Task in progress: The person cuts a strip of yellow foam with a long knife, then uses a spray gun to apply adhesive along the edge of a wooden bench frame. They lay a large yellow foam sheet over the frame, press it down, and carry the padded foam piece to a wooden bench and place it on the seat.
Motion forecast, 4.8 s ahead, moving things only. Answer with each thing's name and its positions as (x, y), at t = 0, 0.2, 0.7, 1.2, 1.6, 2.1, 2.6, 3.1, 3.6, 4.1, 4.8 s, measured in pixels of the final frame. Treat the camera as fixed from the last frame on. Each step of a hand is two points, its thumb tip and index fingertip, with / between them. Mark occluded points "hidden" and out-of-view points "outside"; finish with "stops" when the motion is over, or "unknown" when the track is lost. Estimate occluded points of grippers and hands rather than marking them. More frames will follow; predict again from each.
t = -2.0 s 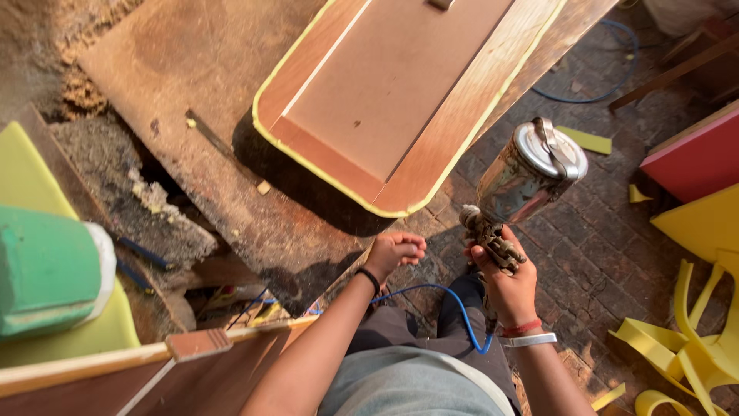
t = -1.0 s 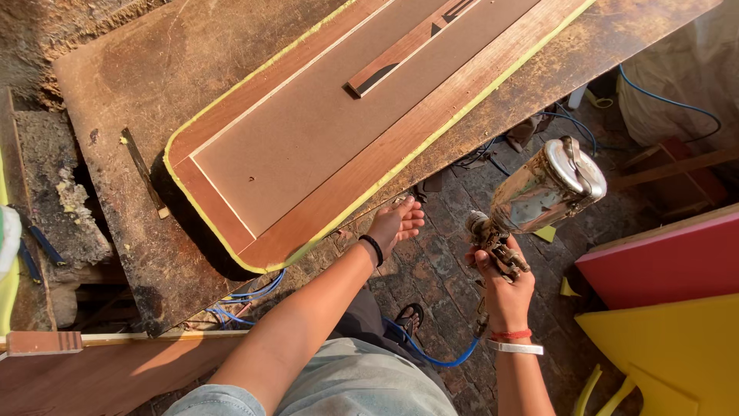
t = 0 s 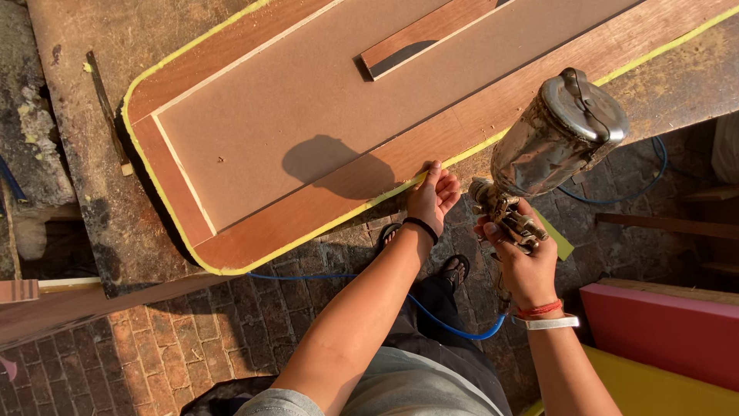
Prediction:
metal spray gun with cup: (543, 159) (549, 147) (516, 130) (532, 118) (564, 127) (596, 143) (649, 167) outside outside outside outside
left hand: (437, 165)/(443, 173) (442, 166)/(447, 171) (441, 169)/(445, 172) (441, 169)/(444, 171) (459, 174)/(461, 165) (479, 172)/(480, 164) (505, 173)/(505, 161) (558, 151)/(567, 143) (632, 48)/(633, 65) (611, 70)/(609, 75) (629, 72)/(627, 68)
right hand: (490, 226)/(500, 199) (500, 218)/(508, 186) (479, 206)/(489, 177) (495, 190)/(507, 162) (515, 200)/(526, 171) (534, 211)/(547, 183) (564, 220)/(587, 195) (676, 212)/(710, 189) outside (719, 89)/(720, 64) (734, 82)/outside

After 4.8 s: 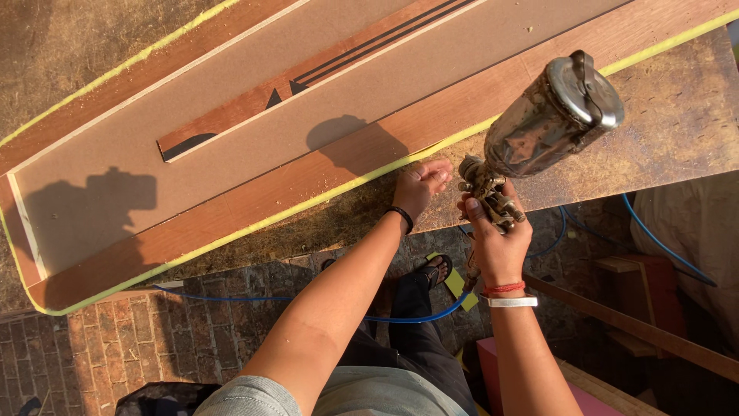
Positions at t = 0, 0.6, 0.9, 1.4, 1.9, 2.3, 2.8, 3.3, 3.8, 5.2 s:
metal spray gun with cup: (536, 136) (644, 165) (680, 139) (650, 89) outside outside outside (133, 148) outside outside
left hand: (443, 162)/(448, 157) (456, 162)/(457, 165) (503, 120)/(513, 133) (501, 142)/(504, 142) (528, 132)/(532, 107) (573, 105)/(591, 102) (413, 103)/(407, 103) (102, 294)/(68, 277) (7, 356)/outside outside
right hand: (472, 201)/(489, 174) (539, 217)/(562, 191) (563, 202)/(583, 175) (546, 174)/(560, 152) (680, 183)/(709, 154) outside (555, 94)/(550, 76) (204, 208)/(200, 178) (14, 226)/(16, 212) outside/(2, 165)

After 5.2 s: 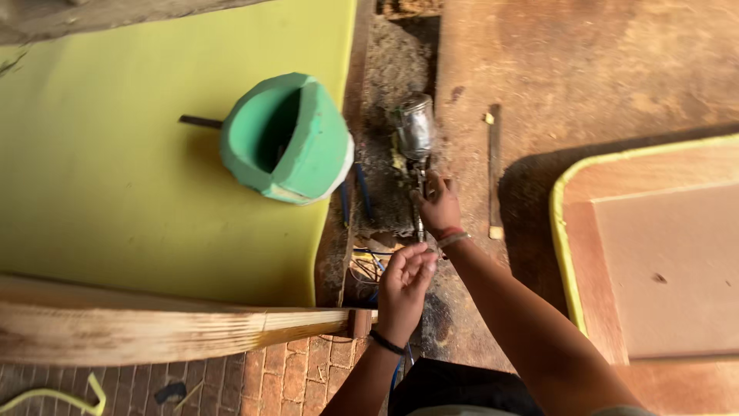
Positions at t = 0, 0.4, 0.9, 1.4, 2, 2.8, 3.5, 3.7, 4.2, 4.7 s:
metal spray gun with cup: (416, 141) (423, 154) (423, 154) (423, 154) (423, 154) (423, 154) (423, 154) (423, 154) (423, 154) hidden
wooden bench panel padded with yellow foam: (658, 266) (658, 266) (658, 266) (658, 266) (658, 266) (658, 266) (658, 266) (658, 266) outside outside
left hand: (430, 263)/(429, 248) (550, 283)/(559, 260) outside outside outside outside outside outside outside outside
right hand: (411, 191)/(428, 171) (602, 299)/(578, 274) outside outside outside outside outside outside outside outside

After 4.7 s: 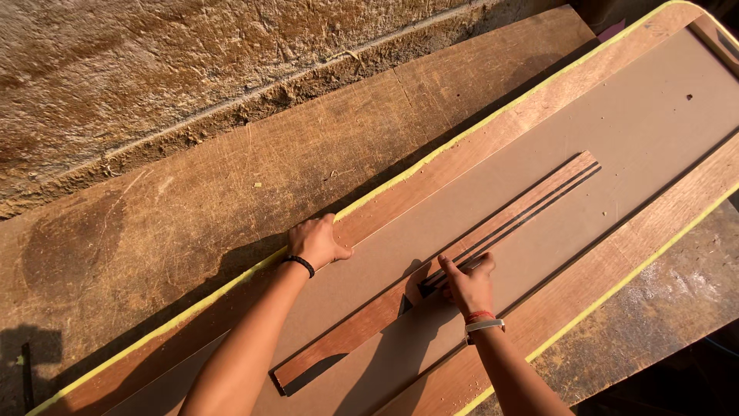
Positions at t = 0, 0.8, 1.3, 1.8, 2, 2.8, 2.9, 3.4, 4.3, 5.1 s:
wooden bench panel padded with yellow foam: (445, 266) (404, 223) (439, 313) (421, 314) (420, 298) (497, 276) stops
left hand: (351, 253)/(332, 226) (333, 321)/(368, 304) outside outside outside (620, 360)/(601, 307) (635, 345)/(614, 294) (659, 289)/(643, 247) (601, 319)/(570, 285) outside
right hand: (441, 258)/(483, 257) (586, 302)/(540, 265) outside/(629, 401) outside/(562, 396) outside (736, 307)/outside outside outside (714, 213)/outside (380, 404)/(365, 363)

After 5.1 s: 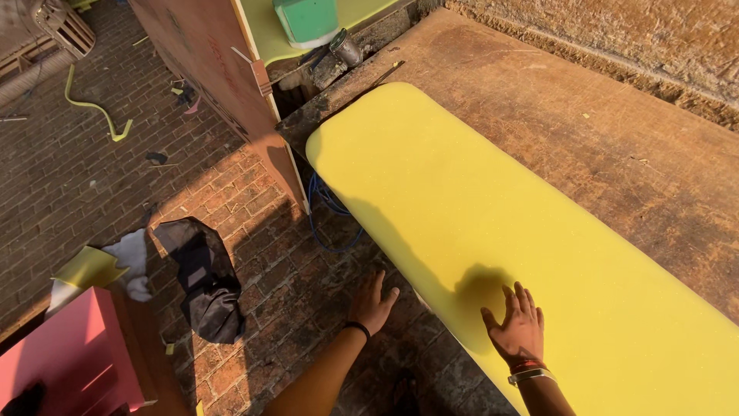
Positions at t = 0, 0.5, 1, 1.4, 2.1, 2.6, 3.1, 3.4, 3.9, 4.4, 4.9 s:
wooden bench panel padded with yellow foam: (520, 266) (520, 266) (520, 266) (520, 266) (520, 266) (520, 266) (520, 266) (520, 266) (520, 266) (520, 266) outside
left hand: (397, 290)/(383, 269) (348, 214)/(341, 203) (328, 153)/(320, 132) (330, 171)/(342, 143) (322, 159)/(345, 142) (373, 147)/(387, 124) (395, 119)/(408, 118) (405, 112)/(415, 109) (414, 151)/(422, 122) (460, 399)/(505, 394) (662, 375)/(685, 335)
right hand: (485, 310)/(508, 286) (423, 219)/(451, 197) (364, 174)/(391, 157) (340, 169)/(366, 159) (339, 172)/(365, 160) (357, 151)/(384, 140) (353, 149)/(381, 141) (350, 145)/(378, 137) (419, 277)/(453, 302) outside outside

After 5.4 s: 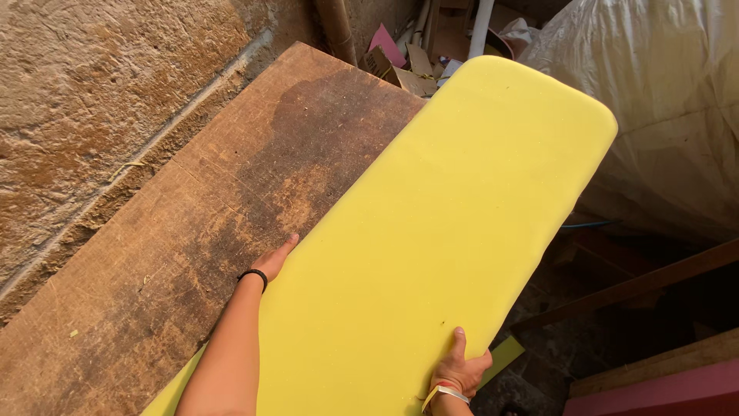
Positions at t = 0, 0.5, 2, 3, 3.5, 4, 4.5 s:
wooden bench panel padded with yellow foam: (398, 254) (412, 234) outside outside stops
left hand: (299, 234)/(290, 253) (304, 269)/(274, 295) outside outside outside outside outside
right hand: (458, 327)/(482, 346) (507, 317)/(483, 304) outside outside outside outside outside

